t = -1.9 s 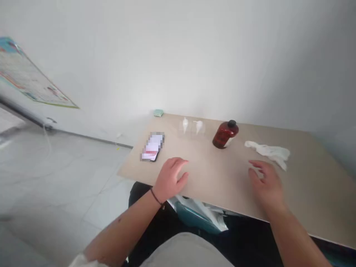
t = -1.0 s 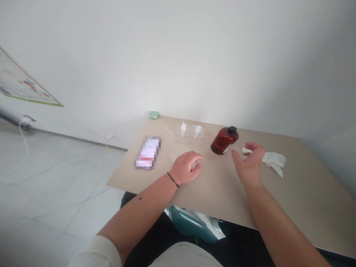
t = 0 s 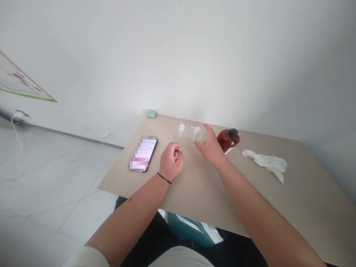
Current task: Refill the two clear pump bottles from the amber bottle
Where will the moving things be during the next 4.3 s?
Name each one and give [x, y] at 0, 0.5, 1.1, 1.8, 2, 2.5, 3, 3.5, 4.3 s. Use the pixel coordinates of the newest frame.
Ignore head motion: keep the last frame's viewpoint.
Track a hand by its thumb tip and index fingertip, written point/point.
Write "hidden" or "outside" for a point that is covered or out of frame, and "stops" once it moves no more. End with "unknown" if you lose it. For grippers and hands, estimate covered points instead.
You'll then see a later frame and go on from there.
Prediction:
clear square pump bottle: [195, 137] [194, 137] [206, 158] [208, 171] stops
white pump head with tube: [196, 131] [195, 131] [210, 155] [218, 169] [217, 170] stops
left hand: [179, 152]/[181, 148] [180, 153]/[182, 148] [205, 169]/[198, 147] [209, 186]/[207, 162] [209, 188]/[207, 163] [208, 189]/[206, 164] stops

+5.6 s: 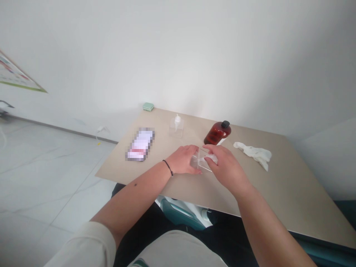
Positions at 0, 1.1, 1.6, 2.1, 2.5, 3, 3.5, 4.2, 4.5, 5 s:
white pump head with tube: [211, 159] [215, 157] [220, 158] [225, 157] [228, 159] [231, 159] [233, 162] [229, 165] [225, 169] [218, 169]
right hand: [208, 156]/[201, 148] [214, 159]/[215, 142] [219, 161]/[221, 143] [223, 159]/[225, 143] [226, 161]/[227, 145] [230, 160]/[233, 145] [231, 163]/[235, 146] [230, 168]/[233, 150] [225, 172]/[226, 154] [221, 173]/[221, 157]

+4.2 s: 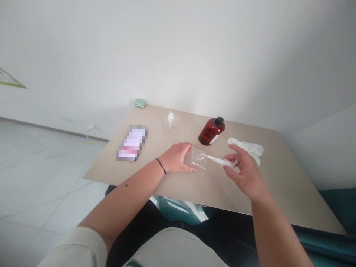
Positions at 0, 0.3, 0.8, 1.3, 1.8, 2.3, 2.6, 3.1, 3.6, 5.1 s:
white pump head with tube: [223, 162] [219, 166] [213, 166] [241, 149] [243, 144] [243, 147] [242, 149] [244, 149] [245, 153] [245, 153]
left hand: [195, 171]/[193, 153] [194, 171]/[193, 152] [194, 170]/[193, 151] [195, 171]/[194, 151] [194, 170]/[194, 150] [194, 170]/[194, 152] [193, 169]/[194, 152] [193, 169]/[194, 150] [192, 168]/[190, 148] [178, 127]/[166, 113]
right hand: [224, 164]/[227, 146] [219, 168]/[221, 151] [215, 169]/[216, 153] [239, 156]/[249, 145] [242, 150]/[254, 141] [241, 154]/[252, 145] [242, 155]/[252, 146] [242, 154]/[250, 146] [244, 157]/[246, 147] [231, 167]/[225, 162]

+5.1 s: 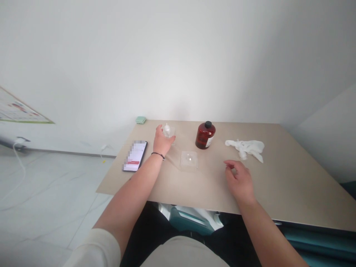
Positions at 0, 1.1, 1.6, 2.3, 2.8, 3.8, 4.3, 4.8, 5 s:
clear square pump bottle: [189, 161] [189, 161] [189, 161] [189, 161] [189, 161] [189, 161] [189, 161] [190, 161] [189, 173]
amber bottle with white label: [205, 136] [203, 136] [197, 126] [203, 163] [201, 178] [198, 185] [218, 180] [228, 177] [226, 180]
black screw cap: [208, 125] [205, 123] [203, 110] [213, 144] [212, 163] [215, 156] stops
left hand: [174, 136]/[162, 125] [176, 137]/[166, 126] [208, 139]/[198, 120] [214, 190]/[206, 152] [208, 207]/[207, 166] [209, 219]/[202, 171] [201, 184]/[189, 147] [193, 173]/[190, 152] [192, 188]/[189, 157]
right hand: [228, 167]/[223, 163] [202, 123]/[203, 124] [196, 112]/[198, 117] [198, 149]/[198, 144] [201, 165]/[195, 165] [215, 163]/[212, 152] [211, 197]/[221, 163] [221, 192]/[231, 161] [222, 195]/[229, 166]

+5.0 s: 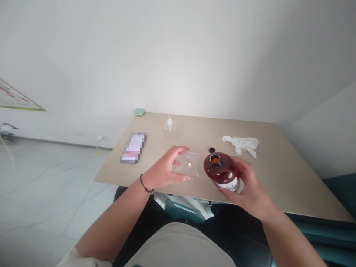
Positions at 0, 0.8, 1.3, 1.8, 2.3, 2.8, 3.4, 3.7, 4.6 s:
clear square pump bottle: [187, 165] [184, 175] [183, 174] [186, 173] stops
left hand: [190, 178]/[188, 149] [189, 192]/[185, 156] [189, 192]/[184, 156] [191, 190]/[185, 156] [191, 190]/[185, 157] [192, 191]/[186, 157] [192, 190]/[186, 157] stops
right hand: [219, 185]/[226, 158] [225, 189]/[217, 163] [227, 186]/[218, 161] [231, 182]/[217, 158] [236, 178]/[221, 157] [239, 177]/[221, 157] [239, 176]/[221, 155] stops

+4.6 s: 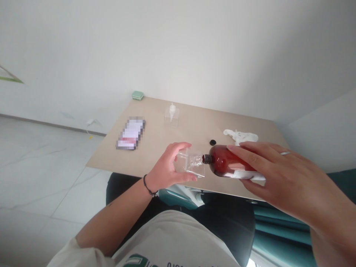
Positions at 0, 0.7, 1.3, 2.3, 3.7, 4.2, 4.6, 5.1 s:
amber bottle with white label: [235, 162] [229, 161] [225, 159] stops
left hand: [197, 179]/[191, 146] [194, 175]/[188, 146] [192, 173]/[186, 145] stops
right hand: [244, 168]/[230, 147] [237, 166]/[224, 146] [233, 165]/[219, 146] [237, 165]/[221, 146] stops

